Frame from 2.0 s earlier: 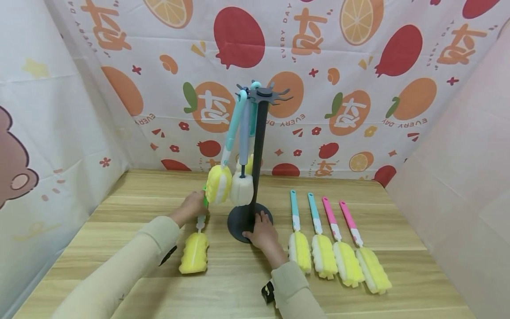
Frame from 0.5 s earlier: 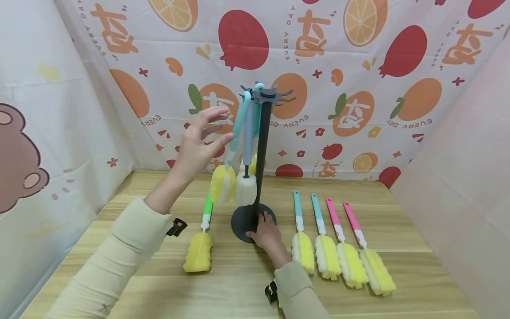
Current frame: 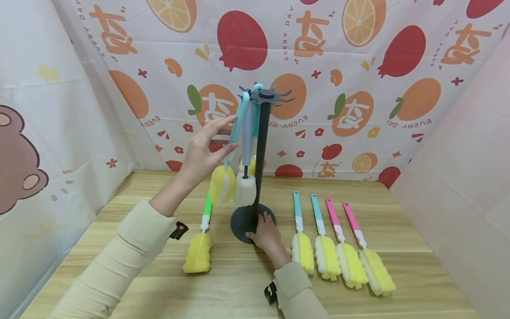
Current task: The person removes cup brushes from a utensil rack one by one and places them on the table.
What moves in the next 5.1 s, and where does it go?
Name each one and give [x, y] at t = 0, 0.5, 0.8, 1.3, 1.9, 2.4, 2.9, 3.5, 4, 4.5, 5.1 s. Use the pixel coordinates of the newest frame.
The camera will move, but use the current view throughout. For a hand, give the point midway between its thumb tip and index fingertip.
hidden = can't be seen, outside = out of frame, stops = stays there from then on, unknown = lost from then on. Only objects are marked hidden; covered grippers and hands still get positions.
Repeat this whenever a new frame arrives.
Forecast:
teal-handled yellow sponge brush: [231, 151] [231, 151] [230, 149] [229, 149] [227, 149] [224, 151] [218, 153] [207, 160] [199, 167] [193, 174] [189, 186]
left hand: [222, 132] [222, 130] [221, 129] [218, 129] [215, 130] [212, 132] [208, 133] [198, 138] [190, 143] [186, 148] [182, 157]

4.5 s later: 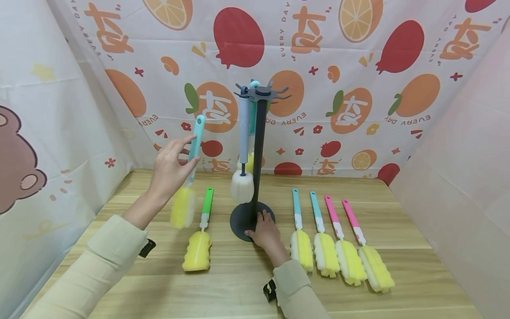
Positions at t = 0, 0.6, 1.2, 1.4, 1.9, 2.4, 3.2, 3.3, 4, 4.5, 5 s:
teal-handled yellow sponge brush: [191, 173] [190, 185] [183, 193] [180, 197] [177, 201] [175, 211] [175, 218] [175, 217] [175, 222] [179, 223] [181, 223]
left hand: [183, 147] [180, 156] [174, 163] [173, 166] [171, 170] [173, 181] [174, 190] [174, 190] [172, 194] [174, 199] [175, 199]

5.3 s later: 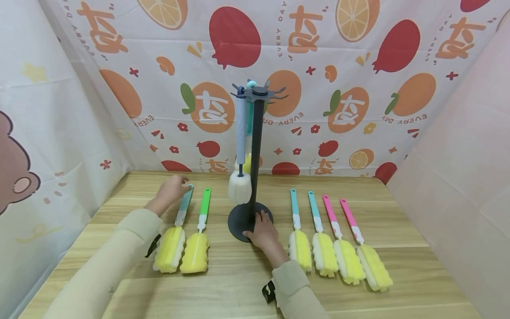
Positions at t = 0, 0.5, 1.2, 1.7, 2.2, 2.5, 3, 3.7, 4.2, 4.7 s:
lavender-handled white sponge brush: [241, 148] [241, 148] [241, 148] [242, 147] [238, 146] [234, 145] [230, 142] [226, 141] [221, 143] [212, 148]
left hand: [176, 184] [208, 145] [221, 135] [225, 135] [222, 133] [219, 130] [214, 127] [209, 126] [205, 127] [196, 131]

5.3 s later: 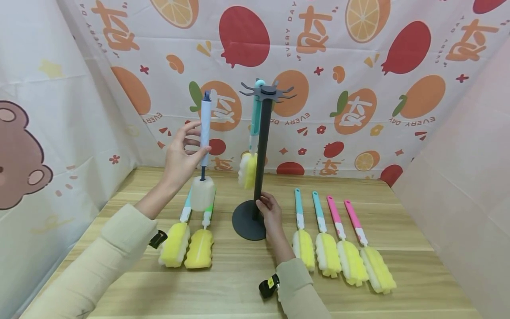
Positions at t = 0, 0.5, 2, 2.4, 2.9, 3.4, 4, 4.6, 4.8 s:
lavender-handled white sponge brush: [205, 152] [188, 160] [160, 198] [163, 206] [164, 215] stops
left hand: [191, 135] [175, 139] [154, 175] [160, 182] [158, 189] unknown

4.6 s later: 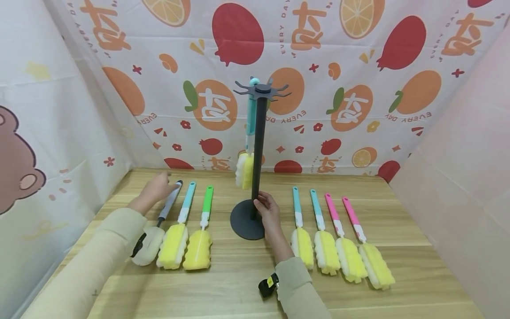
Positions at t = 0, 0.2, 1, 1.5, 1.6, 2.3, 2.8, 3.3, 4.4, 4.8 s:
teal-handled yellow sponge brush: [251, 136] [251, 136] [251, 136] [251, 135] [251, 135] [250, 136] [250, 133] [248, 130] [228, 132] [211, 137]
left hand: [160, 180] [171, 159] [226, 104] [234, 108] [235, 108] [234, 107] [236, 104] [233, 101] [209, 102] [191, 105]

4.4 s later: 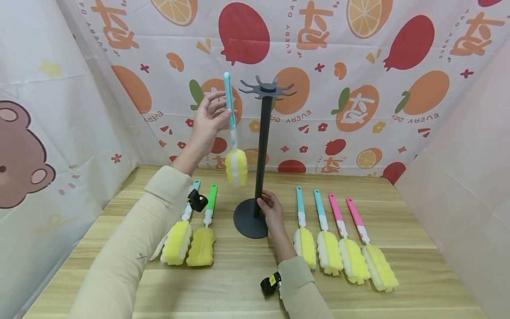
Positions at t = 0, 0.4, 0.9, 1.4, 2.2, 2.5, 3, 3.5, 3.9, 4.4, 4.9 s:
teal-handled yellow sponge brush: [233, 131] [216, 135] [202, 137] [189, 140] [160, 149] [151, 155] [141, 169] [136, 187] [135, 199] [137, 203] [142, 200]
left hand: [214, 100] [197, 103] [184, 104] [172, 108] [144, 115] [136, 119] [128, 130] [131, 149] [137, 163] [139, 169] [144, 174]

